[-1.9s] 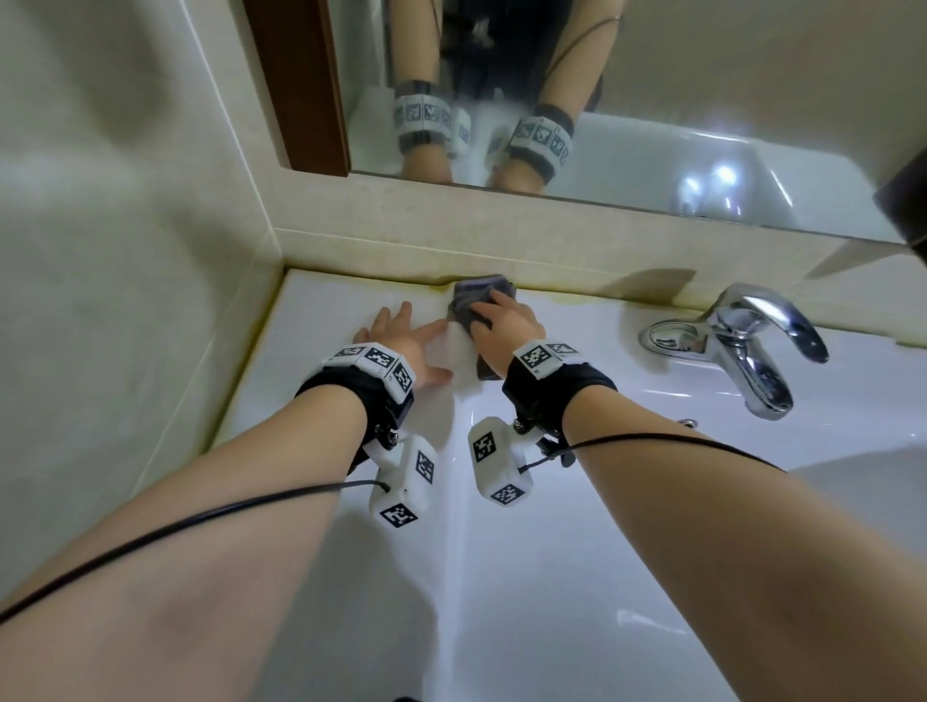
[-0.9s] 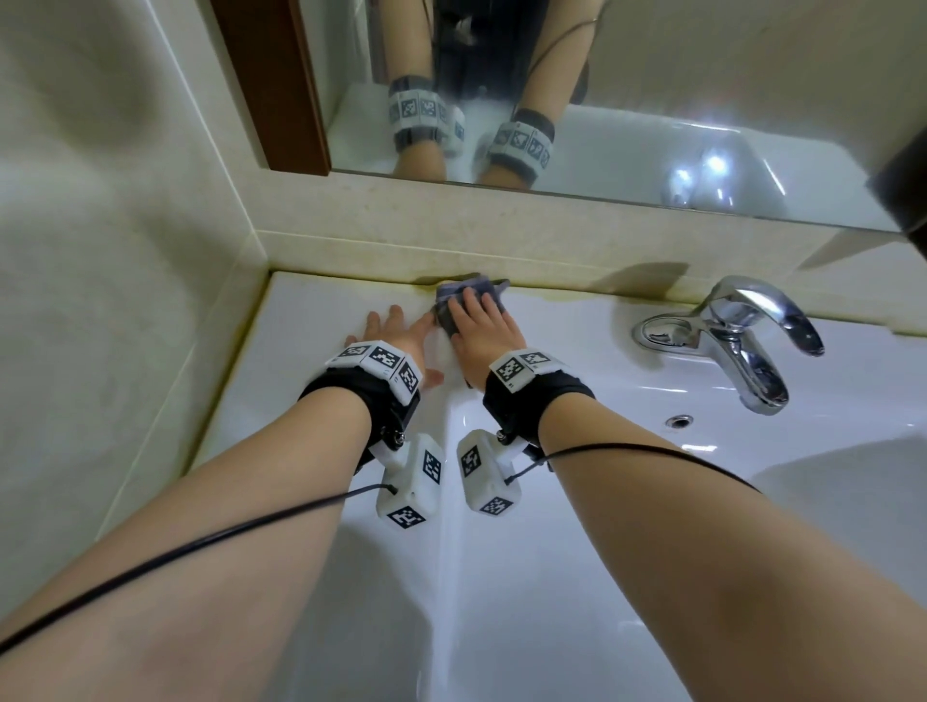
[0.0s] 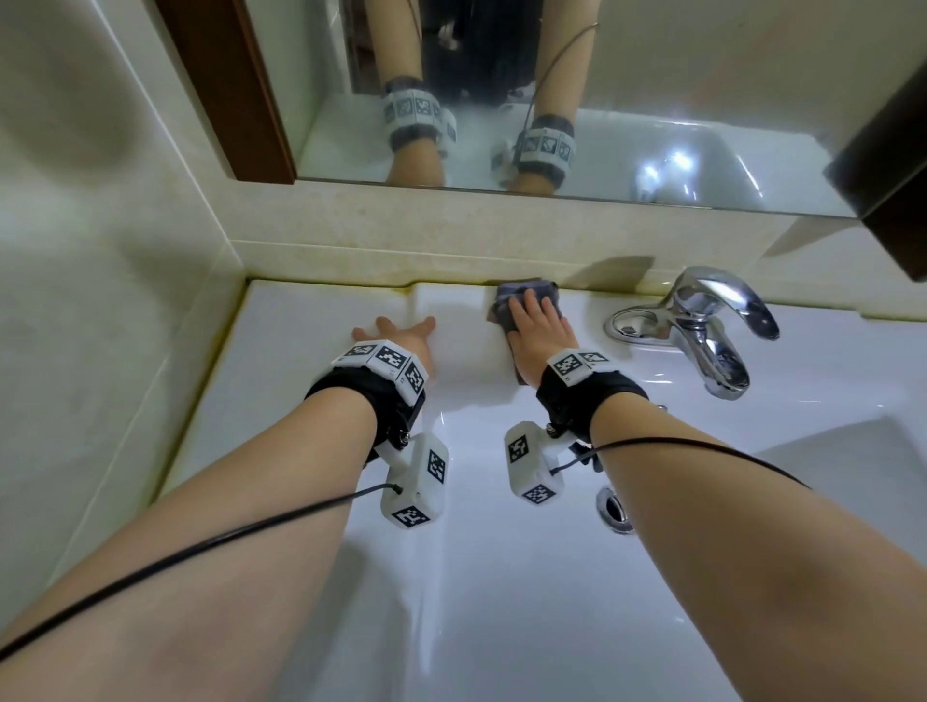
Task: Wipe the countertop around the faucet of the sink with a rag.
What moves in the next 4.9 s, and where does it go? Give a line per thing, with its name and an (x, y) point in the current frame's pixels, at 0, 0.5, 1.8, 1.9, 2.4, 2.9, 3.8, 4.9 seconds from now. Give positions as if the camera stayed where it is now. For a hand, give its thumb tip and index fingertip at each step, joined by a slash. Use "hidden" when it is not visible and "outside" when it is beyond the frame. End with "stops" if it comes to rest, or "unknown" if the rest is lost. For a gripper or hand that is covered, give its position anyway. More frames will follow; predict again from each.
gray rag: (521, 305) (522, 306) (553, 310) (563, 308) (565, 315) (557, 333) (608, 365) (666, 381)
left hand: (423, 364)/(424, 318) (459, 354)/(432, 329) (482, 368)/(484, 325) (480, 370)/(484, 326) (482, 374)/(484, 327) (493, 382)/(494, 335) (535, 404)/(541, 352) (581, 407)/(579, 354)
right hand: (510, 326)/(513, 291) (509, 334)/(509, 294) (542, 336)/(542, 296) (550, 336)/(554, 295) (555, 347)/(554, 304) (571, 381)/(547, 317) (630, 402)/(603, 345) (690, 400)/(672, 361)

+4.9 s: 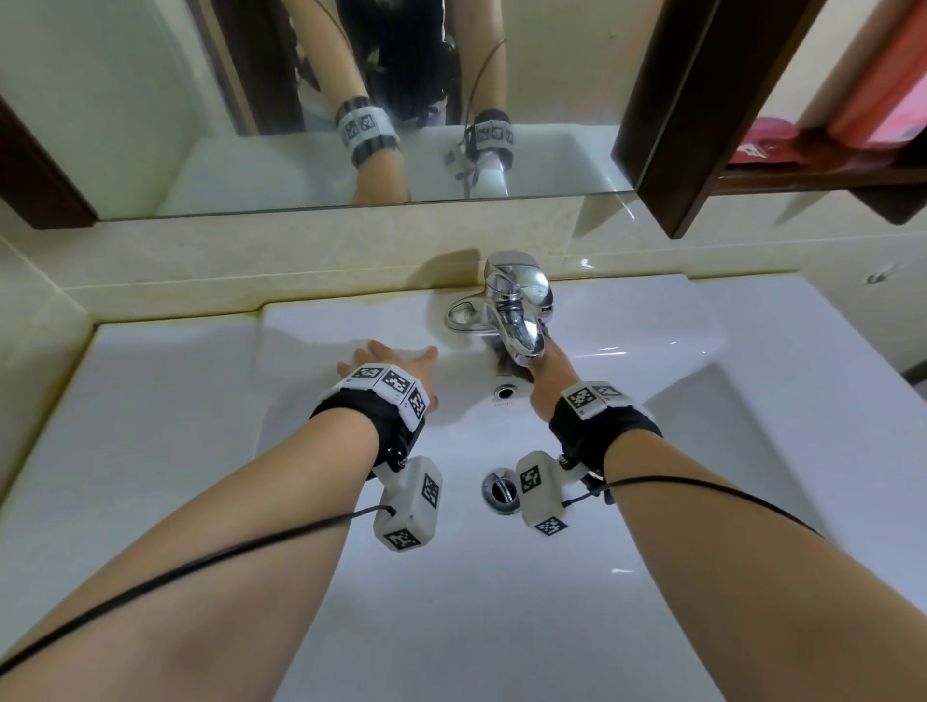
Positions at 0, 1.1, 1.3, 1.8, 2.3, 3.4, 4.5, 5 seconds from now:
gray rag: (514, 362) (518, 363) (544, 344) (566, 339) (582, 304) (590, 297) (572, 298) (603, 291)
left hand: (427, 397)/(428, 349) (444, 405)/(461, 348) (449, 404)/(463, 349) (480, 390)/(477, 343) (515, 390)/(512, 334) (531, 394)/(517, 333) (535, 394)/(517, 332) (544, 389)/(521, 330)
right hand: (534, 375)/(519, 342) (535, 380)/(514, 346) (541, 370)/(524, 341) (577, 367)/(552, 328) (596, 313)/(580, 290) (584, 318)/(576, 287) (565, 326)/(554, 287) (594, 322)/(587, 280)

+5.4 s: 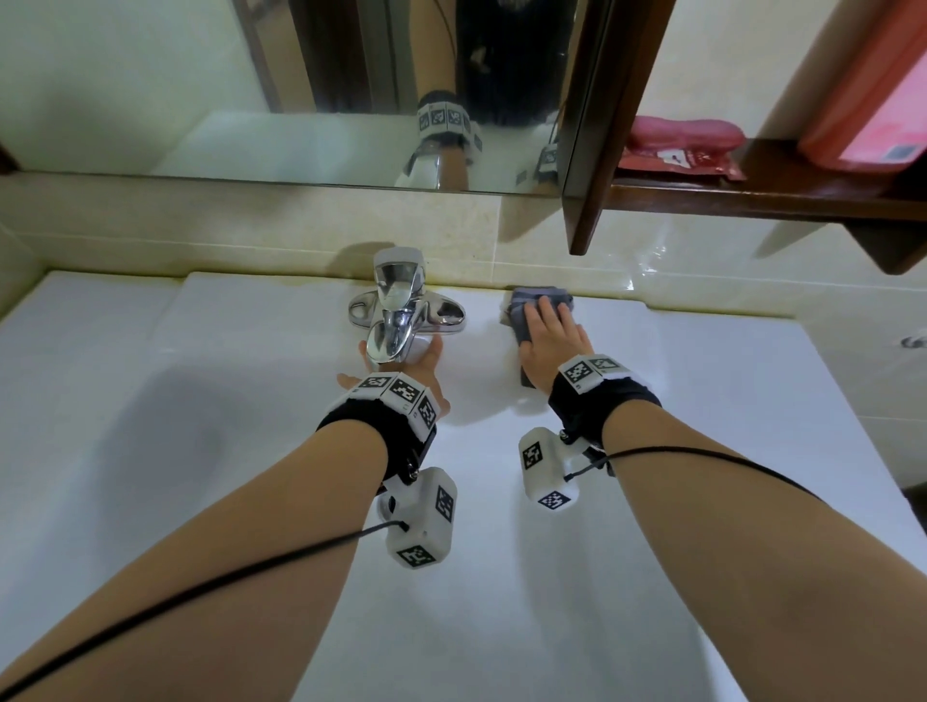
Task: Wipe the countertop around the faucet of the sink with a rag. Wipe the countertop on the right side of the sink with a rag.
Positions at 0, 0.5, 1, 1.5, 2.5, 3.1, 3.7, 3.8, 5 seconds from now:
gray rag: (537, 313) (528, 317) (547, 323) (606, 325) (608, 315) (585, 356) (354, 545) (295, 592) outside
left hand: (442, 398)/(434, 338) (451, 394)/(442, 335) (468, 389)/(481, 339) (481, 403)/(508, 345) (495, 387)/(494, 339) (481, 437)/(494, 369) (188, 661)/(240, 514) outside/(180, 550) outside
right hand: (526, 341)/(527, 300) (518, 347)/(519, 304) (533, 356)/(538, 308) (586, 356)/(591, 311) (593, 345)/(600, 302) (595, 374)/(585, 345) (364, 570)/(357, 513) (303, 626)/(301, 562) outside

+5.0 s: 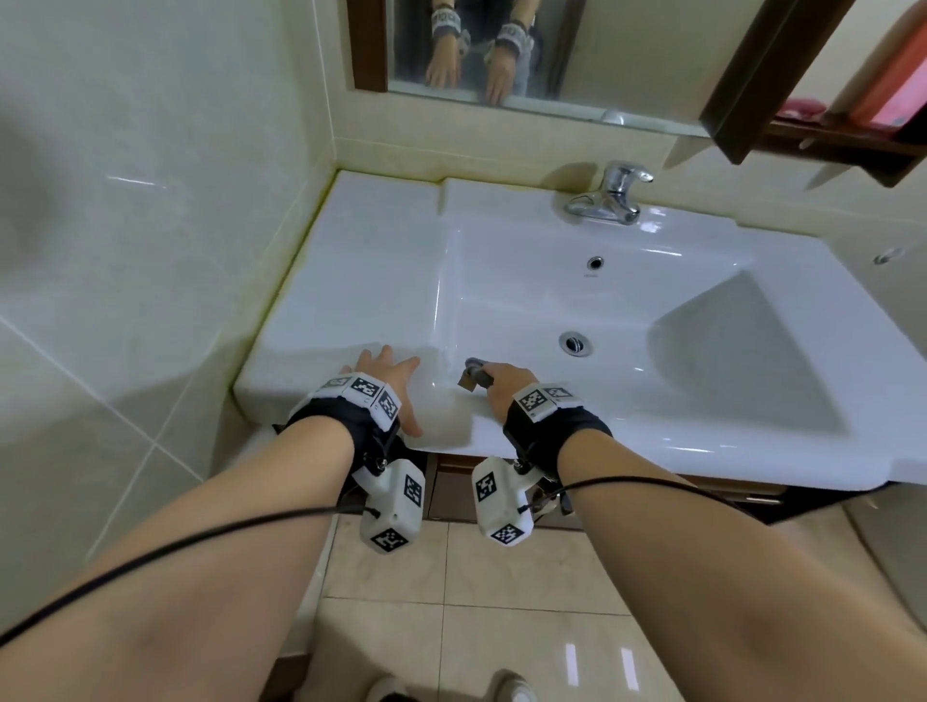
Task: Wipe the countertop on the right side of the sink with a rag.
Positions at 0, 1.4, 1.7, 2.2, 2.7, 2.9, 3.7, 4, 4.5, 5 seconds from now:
gray rag: (475, 375) (473, 406) (450, 406) (458, 404) (504, 417) (475, 412) (514, 417) (526, 416) (567, 420) (570, 423)
left hand: (415, 436)/(413, 354) (420, 424)/(417, 359) (419, 425)/(417, 359) (417, 422)/(439, 373) (446, 425)/(441, 378) (462, 427)/(445, 380) (454, 423)/(456, 385) (449, 421)/(463, 384) (499, 434)/(472, 398) (507, 429)/(472, 394)
right hand: (498, 382)/(470, 365) (467, 382)/(468, 388) (441, 386)/(449, 386) (452, 385)/(457, 390) (501, 383)/(502, 394) (468, 390)/(471, 387) (515, 395)/(508, 391) (530, 395)/(525, 394) (572, 397)/(568, 398) (573, 400)/(570, 397)

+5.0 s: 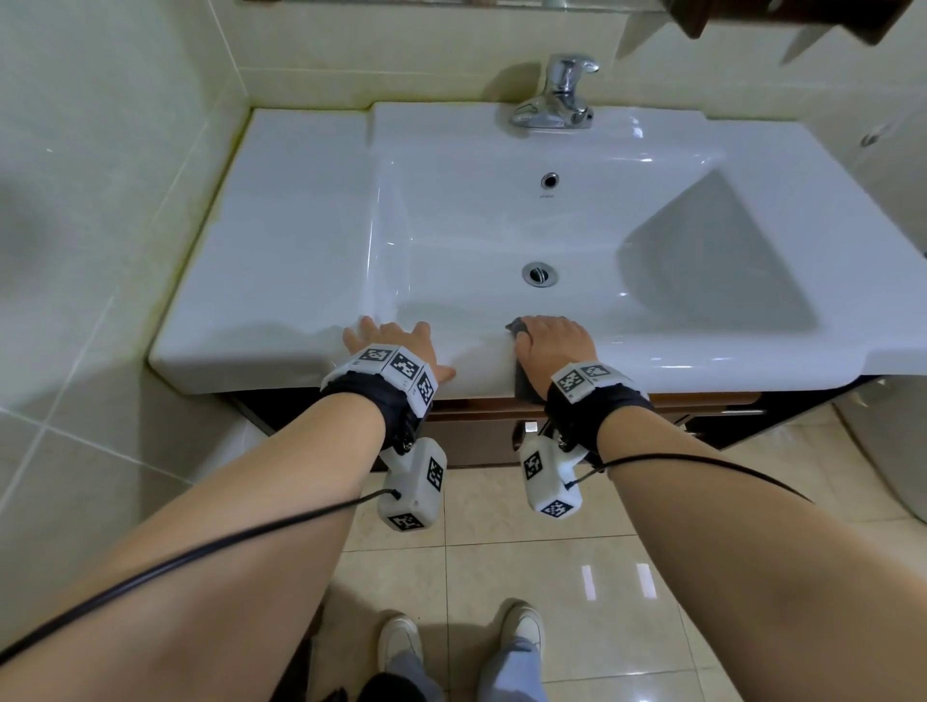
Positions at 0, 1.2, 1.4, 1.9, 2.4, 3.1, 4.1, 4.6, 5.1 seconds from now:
gray rag: (521, 355) (520, 353) (557, 352) (554, 351) (521, 357) (535, 359) (615, 356) (578, 359) (567, 358)
left hand: (451, 368)/(415, 337) (434, 368)/(447, 341) (443, 367)/(450, 344) (490, 368)/(459, 335) (483, 369)/(463, 337) (483, 367)/(469, 341) (515, 380)/(504, 332) (534, 372)/(504, 335) (535, 375)/(509, 341)
right hand: (520, 330)/(521, 327) (521, 335)/(516, 324) (563, 329)/(557, 328) (552, 329)/(548, 325) (504, 348)/(511, 322) (518, 347)/(519, 324) (605, 334)/(598, 326) (570, 342)/(563, 324) (559, 342)/(555, 323)

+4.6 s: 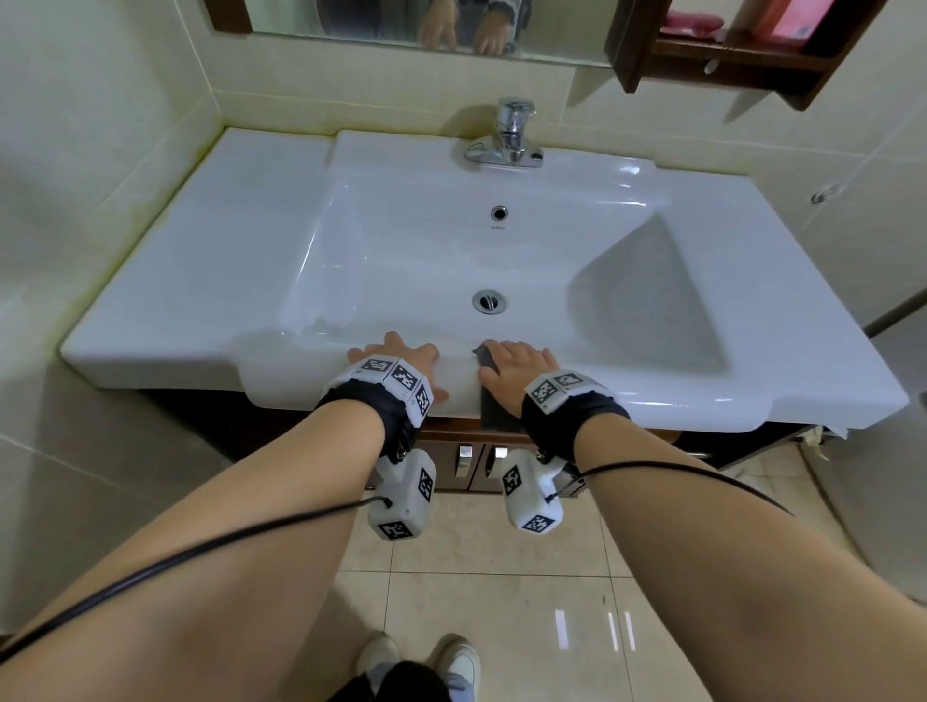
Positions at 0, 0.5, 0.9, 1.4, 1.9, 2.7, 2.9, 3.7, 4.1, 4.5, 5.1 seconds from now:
gray rag: (492, 384) (482, 381) (537, 385) (565, 387) (526, 388) (585, 390) (607, 391) (606, 393) (653, 397) (641, 395) (667, 398)
left hand: (445, 392)/(425, 354) (446, 395)/(429, 361) (442, 397)/(430, 360) (438, 402)/(445, 352) (481, 404)/(449, 369) (519, 391)/(488, 361) (528, 393)/(490, 358) (520, 397)/(534, 367) (565, 414)/(549, 360) (571, 408)/(563, 369) (572, 410)/(574, 371)
right hand: (482, 366)/(483, 348) (472, 364)/(477, 346) (530, 365)/(534, 350) (559, 368)/(557, 349) (519, 371)/(515, 346) (579, 372)/(573, 351) (607, 372)/(604, 355) (602, 380)/(598, 355) (650, 382)/(643, 352) (627, 382)/(625, 350) (646, 399)/(653, 350)

